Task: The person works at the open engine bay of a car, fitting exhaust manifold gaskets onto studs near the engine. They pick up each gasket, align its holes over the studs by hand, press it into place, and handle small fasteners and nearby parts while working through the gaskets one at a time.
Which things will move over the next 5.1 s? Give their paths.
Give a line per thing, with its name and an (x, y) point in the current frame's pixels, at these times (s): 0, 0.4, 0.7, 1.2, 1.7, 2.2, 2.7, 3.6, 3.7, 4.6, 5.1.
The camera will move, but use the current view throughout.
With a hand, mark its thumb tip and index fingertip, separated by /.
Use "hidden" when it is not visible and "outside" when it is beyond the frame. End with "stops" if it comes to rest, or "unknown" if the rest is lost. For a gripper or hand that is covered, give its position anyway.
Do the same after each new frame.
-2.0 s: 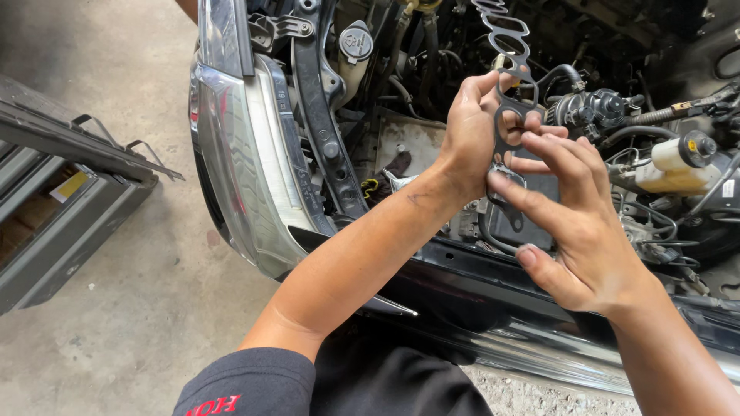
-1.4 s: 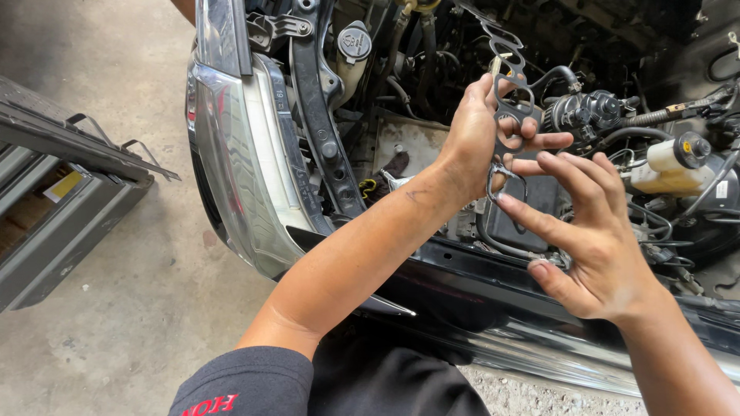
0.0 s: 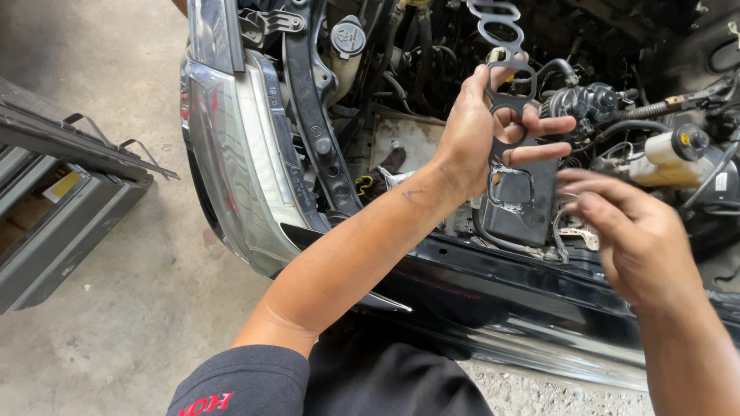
long metal manifold gasket: (509, 69) (517, 56) (518, 57) (523, 52) (531, 77) (556, 165) (569, 191) (560, 192) stops
crumpled silver sealant tube: (397, 177) (397, 177) (397, 177) (397, 177) (397, 177) (397, 177) (397, 177) (397, 177) (397, 177) (468, 145) (471, 141)
left hand: (474, 69)/(524, 59) (484, 62)/(538, 50) (490, 71)/(539, 57) (488, 60)/(541, 46) (487, 40)/(522, 58) (518, 138)/(520, 161) (487, 168)/(476, 188) (406, 197)/(409, 191) (399, 188)/(401, 184) (465, 118)/(445, 156) (459, 119)/(443, 159)
right hand: (585, 192)/(565, 186) (535, 211)/(519, 202) (549, 229)/(537, 222) (542, 219)/(535, 222) (609, 215)/(600, 206) (671, 240)/(667, 242) (700, 252)/(680, 255) outside outside (519, 189)/(494, 155) (509, 192)/(481, 160)

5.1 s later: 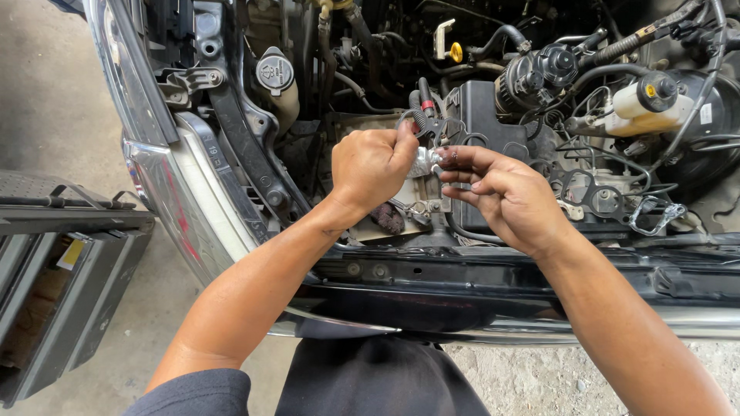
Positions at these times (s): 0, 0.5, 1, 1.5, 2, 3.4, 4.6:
crumpled silver sealant tube: (416, 161) (415, 160) (383, 163) (397, 203) (380, 202) stops
left hand: (410, 124)/(406, 165) (407, 122)/(404, 157) (387, 142)/(372, 164) (389, 211)/(386, 207) (391, 170)/(393, 163) (213, 312)/(193, 326) (352, 88)/(350, 72)
right hand: (478, 185)/(444, 157) (477, 188)/(442, 154) (527, 157)/(493, 136) (558, 124)/(544, 151) (534, 164)/(520, 132) (535, 175)/(513, 148) (527, 64)/(528, 57)

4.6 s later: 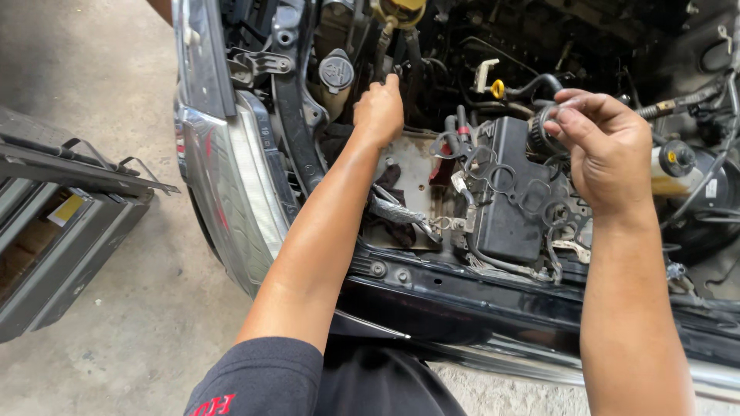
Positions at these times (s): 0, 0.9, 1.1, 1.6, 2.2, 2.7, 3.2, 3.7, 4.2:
long metal manifold gasket: (554, 213) (554, 213) (554, 213) (555, 209) (562, 204) stops
left hand: (389, 103)/(390, 88) (402, 106)/(391, 96) (426, 129)/(426, 144) (437, 146)/(441, 147) (451, 149)/(458, 148) (455, 146)/(461, 147) (449, 146)/(455, 144) (451, 144)/(457, 143) (449, 139)/(454, 139)
right hand: (567, 112)/(569, 106) (558, 117)/(555, 111) (557, 114)/(551, 110) (514, 155)/(513, 138) (486, 166)/(478, 131) (487, 172)/(470, 135) (495, 170)/(474, 131) (485, 176)/(465, 138) (504, 180)/(480, 149)

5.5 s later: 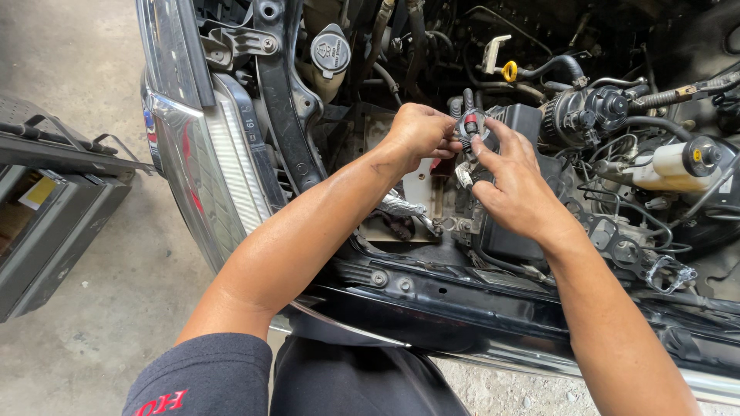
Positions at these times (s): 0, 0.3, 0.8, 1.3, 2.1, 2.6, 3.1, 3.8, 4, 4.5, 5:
long metal manifold gasket: (578, 211) (577, 210) (580, 208) (577, 205) (583, 197) (583, 199) (582, 203) (616, 229) stops
crumpled silver sealant tube: (400, 206) (400, 206) (400, 206) (400, 206) (400, 206) (400, 206) (400, 206) (400, 206) (400, 206) (406, 205) (419, 177)
left hand: (452, 123)/(456, 126) (452, 124)/(457, 128) (459, 122)/(461, 128) (465, 125)/(465, 131) (454, 125)/(461, 126) (449, 124)/(454, 127) (439, 124)/(446, 129) (395, 154)/(394, 130) (391, 152)/(391, 148) (391, 202)/(398, 189) (405, 190)/(402, 176)
right hand: (479, 184)/(474, 139) (489, 185)/(472, 140) (496, 162)/(484, 108) (492, 158)/(497, 110) (509, 160)/(495, 112) (509, 178)/(493, 136) (516, 175)/(501, 136) (530, 145)/(541, 98) (534, 141)/(546, 94) (531, 140)/(544, 92) (525, 141)/(511, 107)

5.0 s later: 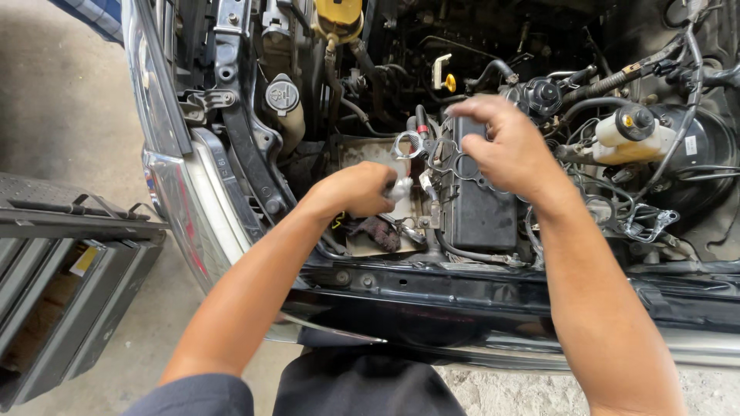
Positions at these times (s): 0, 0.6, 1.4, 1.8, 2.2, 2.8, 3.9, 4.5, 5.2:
long metal manifold gasket: (532, 192) (532, 192) (532, 192) (532, 192) (532, 192) (532, 192) (497, 191) (500, 188) (505, 188)
crumpled silver sealant tube: (391, 191) (392, 147) (390, 155) (388, 154) (365, 171) (372, 202) stops
left hand: (385, 205)/(382, 194) (398, 156)/(394, 155) (396, 153)/(385, 154) (394, 155)/(385, 157) (375, 174)/(366, 172) (387, 173)/(383, 170) (412, 148)/(415, 149) (412, 146)/(413, 149) (416, 141)/(418, 146)
right hand: (470, 139)/(453, 113) (460, 154)/(429, 139) (460, 156)/(429, 137) (458, 161)/(424, 140) (472, 141)/(437, 113) (496, 130)/(471, 107) (467, 173)/(443, 141) (474, 158)/(463, 135) (476, 164)/(458, 144)

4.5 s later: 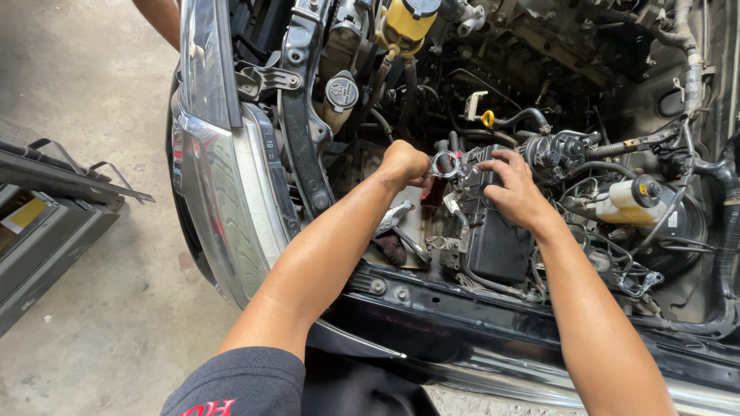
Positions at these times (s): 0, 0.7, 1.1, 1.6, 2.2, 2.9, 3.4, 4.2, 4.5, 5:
left hand: (427, 167)/(428, 170) (432, 163)/(433, 168) (431, 162)/(433, 168) (434, 164)/(432, 171) (435, 162)/(436, 168) (439, 154)/(440, 163) stops
right hand: (488, 191)/(480, 167) (487, 197)/(472, 174) (485, 203)/(468, 185) (496, 189)/(482, 167) (489, 198)/(471, 184) (494, 208)/(484, 172) (493, 208)/(483, 178) (507, 190)/(515, 150) (498, 192)/(502, 145) (508, 192)/(512, 139)

